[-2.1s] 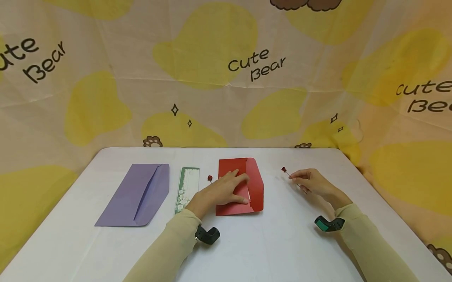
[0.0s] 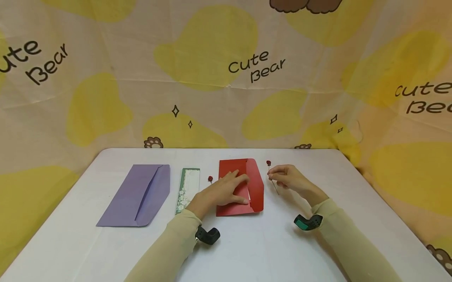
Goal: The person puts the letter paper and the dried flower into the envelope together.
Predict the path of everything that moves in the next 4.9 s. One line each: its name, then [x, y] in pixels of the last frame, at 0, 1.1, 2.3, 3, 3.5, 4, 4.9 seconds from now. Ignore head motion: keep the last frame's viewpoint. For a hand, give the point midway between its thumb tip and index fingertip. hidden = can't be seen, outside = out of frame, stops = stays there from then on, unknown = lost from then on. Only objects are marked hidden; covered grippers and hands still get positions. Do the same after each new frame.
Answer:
dried red flower: [271, 177] [259, 173] [251, 177] [248, 175] [247, 174] hidden hidden
right hand: [267, 177] [255, 177] [246, 180] stops

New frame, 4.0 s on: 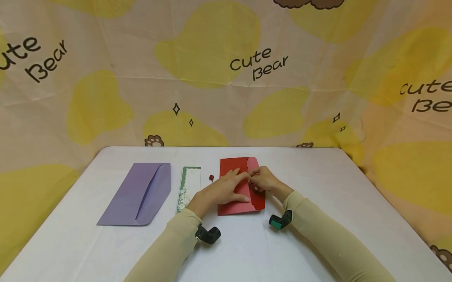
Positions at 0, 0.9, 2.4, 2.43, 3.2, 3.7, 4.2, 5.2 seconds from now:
right hand: [245, 180] [245, 181] [248, 177] [248, 177] [252, 172] [255, 169] stops

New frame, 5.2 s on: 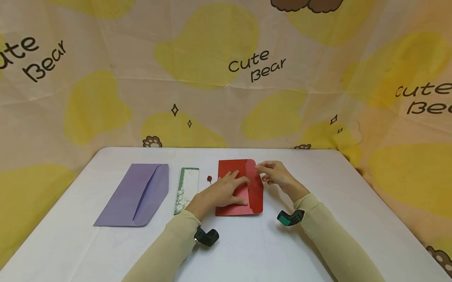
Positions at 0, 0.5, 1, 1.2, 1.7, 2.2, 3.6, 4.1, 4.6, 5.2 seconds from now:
right hand: [253, 169] [254, 169] [254, 169] [253, 169] [253, 170] [252, 170] [252, 170] [251, 170] [250, 170] [240, 174]

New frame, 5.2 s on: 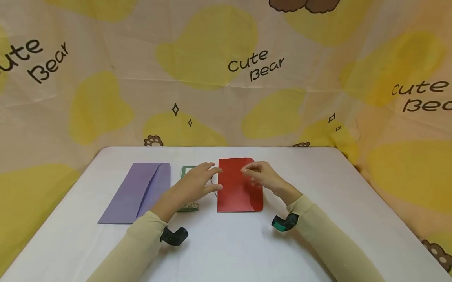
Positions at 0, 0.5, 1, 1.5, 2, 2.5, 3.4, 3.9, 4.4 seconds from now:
left hand: [220, 180] [196, 177] [178, 174] [162, 172] [148, 170] [143, 174] [147, 184] [149, 188] [146, 191]
right hand: [240, 172] [229, 177] [219, 180] [206, 186] [197, 190] [180, 191] [157, 190] [157, 191] [156, 198]

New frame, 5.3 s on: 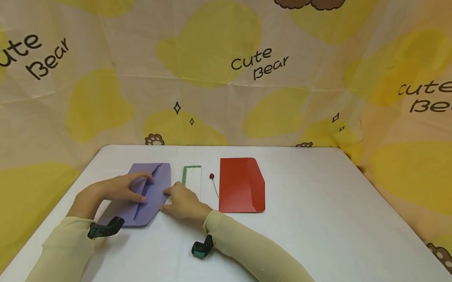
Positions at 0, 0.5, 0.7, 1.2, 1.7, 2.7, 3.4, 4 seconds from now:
right hand: [159, 201] [159, 201] [158, 203] [158, 203] [158, 204] [160, 194] [165, 187] [170, 183]

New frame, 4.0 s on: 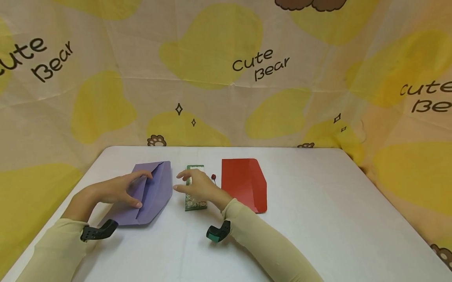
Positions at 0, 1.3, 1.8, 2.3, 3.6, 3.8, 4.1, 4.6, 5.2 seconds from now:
right hand: [172, 184] [186, 189] [190, 195] stops

